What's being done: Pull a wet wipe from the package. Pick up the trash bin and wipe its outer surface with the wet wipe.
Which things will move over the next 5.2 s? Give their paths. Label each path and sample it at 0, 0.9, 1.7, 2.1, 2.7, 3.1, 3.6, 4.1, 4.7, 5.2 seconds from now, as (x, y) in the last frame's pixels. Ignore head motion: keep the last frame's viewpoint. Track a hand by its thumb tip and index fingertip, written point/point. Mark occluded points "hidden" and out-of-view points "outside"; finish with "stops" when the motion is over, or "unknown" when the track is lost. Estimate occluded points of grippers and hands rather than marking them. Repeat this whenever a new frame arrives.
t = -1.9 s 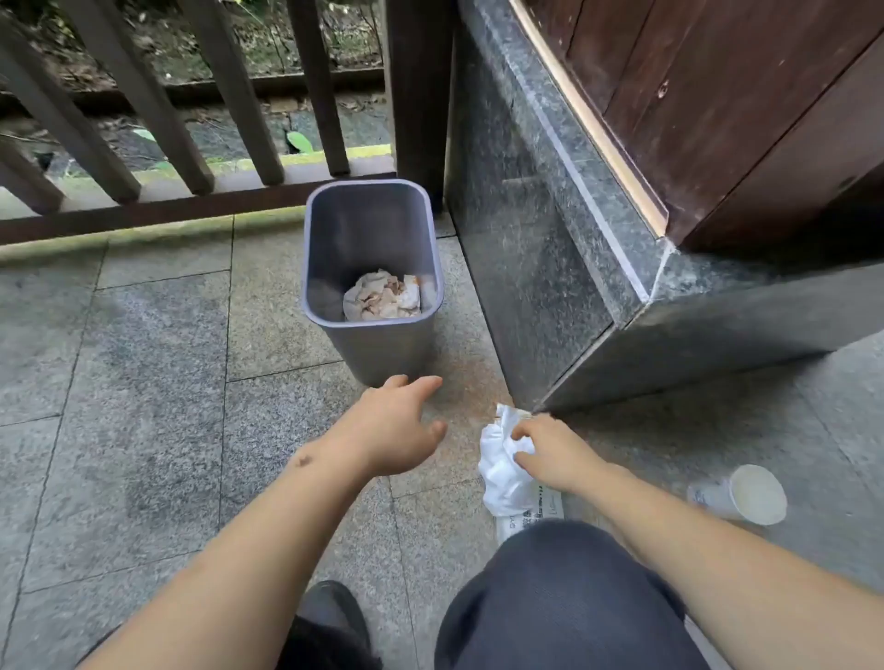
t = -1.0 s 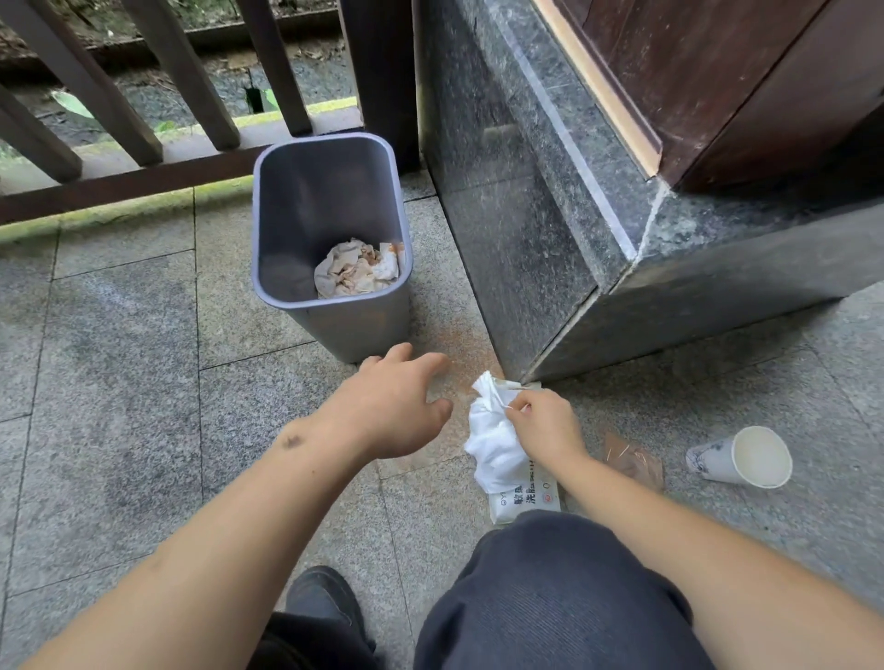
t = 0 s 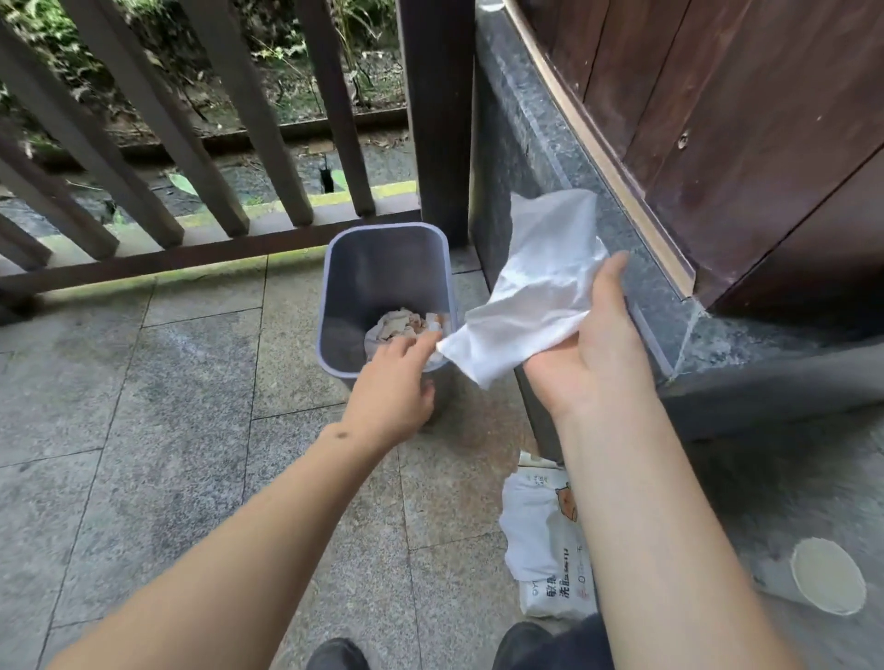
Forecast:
white wet wipe: (536, 287) (558, 305) (419, 334) (260, 334) (375, 326) (220, 340) (355, 380) (350, 340) (287, 342) (183, 350)
gray plastic trash bin: (385, 304) (373, 335) (366, 468) (305, 445) (250, 423) (243, 415) (284, 433) (290, 430) (295, 455) (236, 506)
left hand: (420, 385)/(430, 347) (403, 374)/(439, 341) (255, 361)/(289, 342) (208, 338)/(227, 288) (141, 346)/(126, 279) (159, 349)/(177, 291) (219, 359)/(204, 273) (256, 356)/(249, 284) (240, 344)/(205, 269) (273, 334)/(173, 289)
right hand: (602, 243)/(548, 263) (586, 262)/(572, 258) (454, 273)/(405, 278) (299, 358)/(253, 340) (376, 362)/(372, 349) (224, 418)/(199, 350) (404, 421)/(383, 437) (388, 406)/(338, 367) (324, 389)/(307, 419) (203, 504)/(187, 446)

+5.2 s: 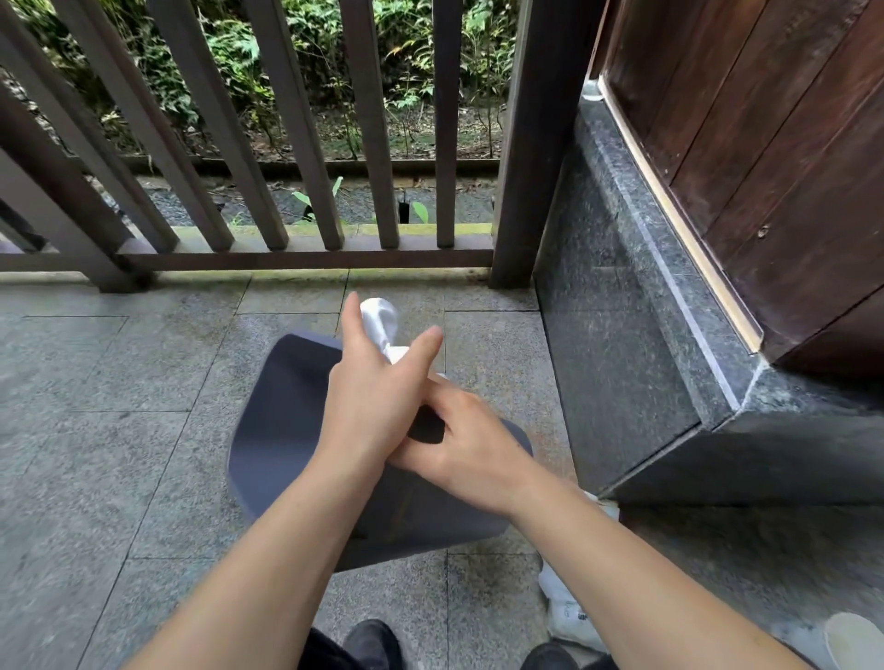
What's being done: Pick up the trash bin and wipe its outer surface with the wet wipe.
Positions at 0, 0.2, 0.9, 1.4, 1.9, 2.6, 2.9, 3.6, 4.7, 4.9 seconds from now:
white wet wipe: (383, 329) (347, 309) (418, 305) (412, 297) (369, 337) (485, 313) (514, 333) (434, 330) (519, 385) (517, 359)
gray plastic trash bin: (376, 456) (373, 443) (426, 416) (343, 419) (318, 353) (411, 336) (404, 348) (406, 370) (426, 379) (435, 375)
left hand: (438, 328)/(359, 286) (383, 293)/(339, 290) (366, 248)/(432, 309) (381, 296)/(298, 265) (316, 352)/(318, 259) (382, 340)/(399, 273) (375, 367)/(394, 274) (376, 372)/(410, 297) (379, 390)/(418, 302) (376, 392)/(421, 301)
right hand: (379, 440)/(371, 397) (373, 444)/(349, 392) (406, 350)/(414, 347) (437, 376)/(422, 340) (341, 434)/(338, 364) (444, 375)/(452, 331) (488, 361)/(475, 331) (438, 407)/(402, 354) (528, 420)/(516, 396) (524, 384)/(513, 375)

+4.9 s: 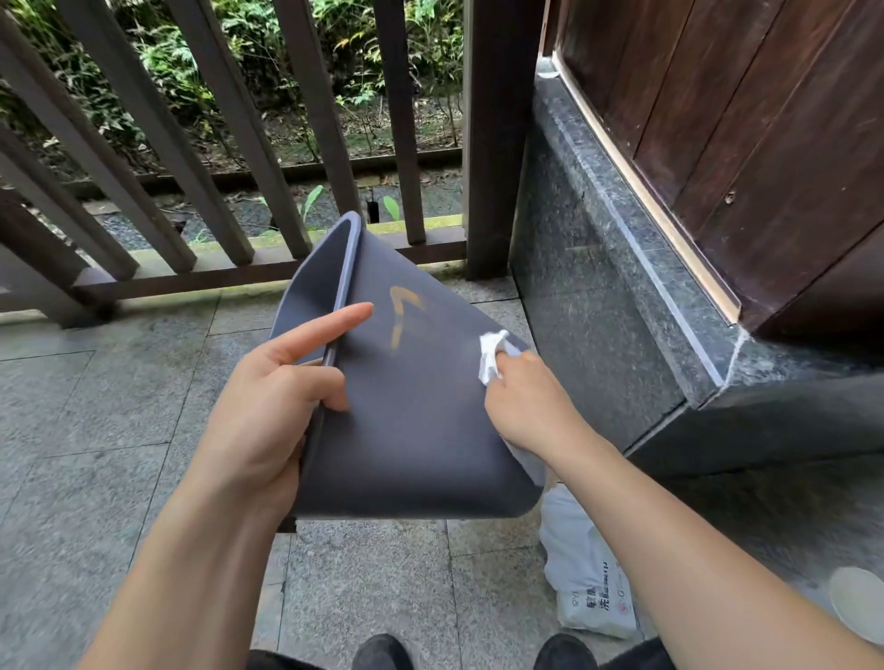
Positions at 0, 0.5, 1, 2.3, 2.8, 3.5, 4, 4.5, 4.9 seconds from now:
white wet wipe: (495, 355) (556, 293) (406, 383) (489, 358) (454, 315) (487, 301) (515, 311) (458, 320) (432, 326)
gray plastic trash bin: (403, 387) (439, 369) (435, 372) (410, 395) (425, 403) (440, 405) (440, 406) (442, 416) (425, 400)
left hand: (341, 412)/(379, 310) (342, 409)/(375, 291) (341, 408)/(391, 309) (352, 426)/(381, 356) (372, 420)/(387, 306) (391, 424)/(429, 395) (390, 430)/(417, 404) (390, 429)/(405, 387) (377, 426)/(392, 389)
right hand: (504, 381)/(493, 372) (528, 327)/(519, 296) (374, 482)/(351, 397) (498, 392)/(469, 382) (471, 369)/(419, 336) (515, 339)/(480, 335) (542, 339)/(534, 352) (477, 359)/(431, 338) (453, 366)/(404, 334)

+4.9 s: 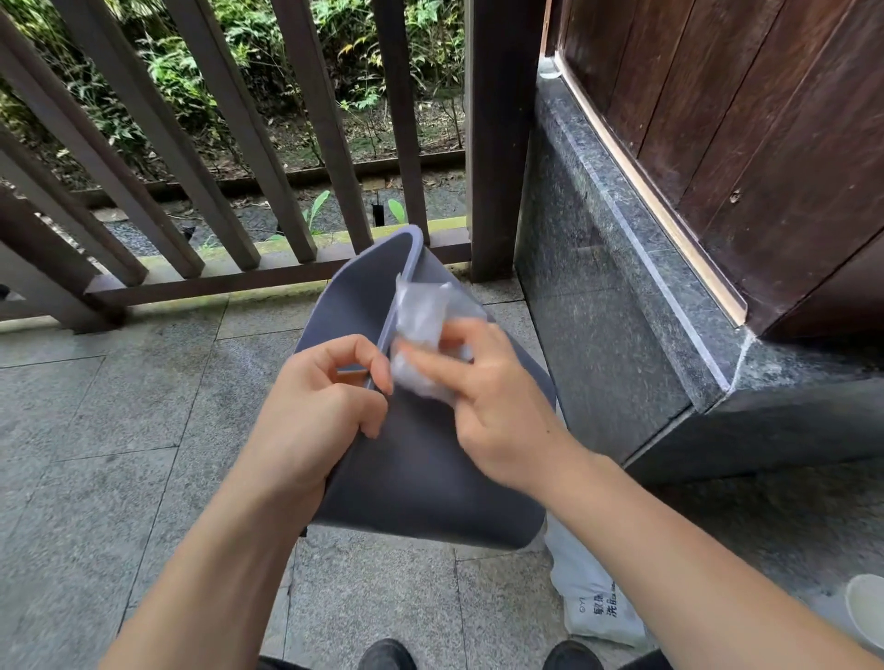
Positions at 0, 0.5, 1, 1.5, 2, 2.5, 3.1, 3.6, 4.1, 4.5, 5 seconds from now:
white wet wipe: (430, 332) (432, 338) (503, 370) (457, 373) (516, 407) (340, 420) (493, 273) (539, 284) (473, 308) (411, 350) (350, 423)
gray plastic trash bin: (421, 407) (423, 423) (399, 412) (381, 416) (400, 430) (344, 399) (409, 364) (449, 411) (416, 453) (385, 508) (355, 479)
left hand: (373, 434)/(387, 397) (360, 441)/(366, 402) (335, 447)/(329, 402) (322, 444)/(319, 404) (339, 429)/(340, 391) (297, 411)/(304, 390) (394, 405)/(407, 397) (478, 439)/(493, 367) (441, 320)/(351, 290) (363, 310)/(279, 338) (300, 379)/(257, 341)
right hand: (451, 372)/(402, 340) (429, 395)/(399, 351) (489, 379)/(487, 357) (444, 388)/(433, 358) (515, 410)/(493, 404) (326, 487)/(305, 432) (440, 274)/(452, 324) (486, 327)/(504, 338) (453, 355)/(455, 320) (410, 412)/(398, 413) (335, 484)/(314, 472)

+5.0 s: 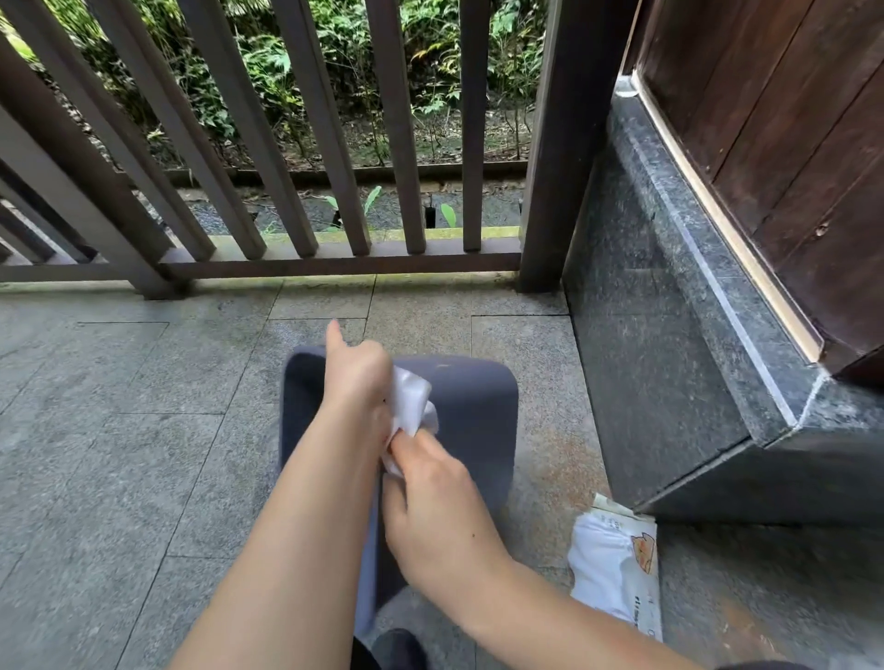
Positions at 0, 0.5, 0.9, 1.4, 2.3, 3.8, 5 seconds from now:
white wet wipe: (410, 406) (522, 320) (439, 387) (478, 362) (420, 370) (573, 300) (546, 291)
gray plastic trash bin: (401, 463) (397, 378) (460, 430) (458, 381) (402, 412) (398, 341) (477, 388)
left hand: (362, 361)/(326, 321) (387, 324)/(374, 251) (409, 343)/(403, 283) (401, 313)/(395, 240) (382, 325)/(372, 267) (365, 282)/(343, 216) (458, 311)/(460, 244)
right hand: (391, 461)/(372, 447) (516, 379)/(495, 324) (413, 499)/(400, 397) (456, 439)/(451, 353) (416, 466)/(389, 366) (559, 329)/(553, 290) (521, 340)/(515, 299)

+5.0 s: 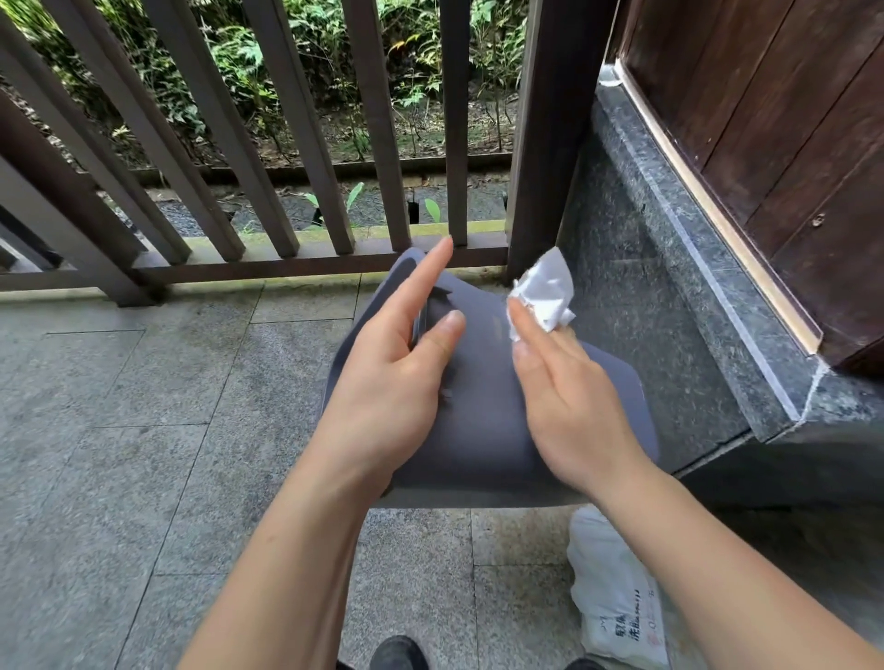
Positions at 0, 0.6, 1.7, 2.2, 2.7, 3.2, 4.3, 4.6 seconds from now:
white wet wipe: (543, 292) (504, 300) (554, 336) (443, 344) (541, 342) (451, 327) (429, 412) (416, 438)
gray plastic trash bin: (477, 398) (495, 405) (438, 412) (398, 416) (401, 409) (409, 408) (428, 505) (415, 531)
left hand: (453, 317)/(453, 246) (453, 319)/(443, 249) (427, 349)/(440, 269) (389, 349)/(408, 291) (382, 344)/(396, 299) (416, 348)/(380, 274) (363, 400)/(367, 393) (339, 421)/(357, 411)
right hand: (520, 344)/(510, 301) (478, 362)/(461, 311) (534, 340)/(510, 346) (409, 409)/(409, 346) (510, 354)/(487, 367) (424, 377)/(410, 337) (430, 476)/(418, 462) (411, 504)/(412, 498)

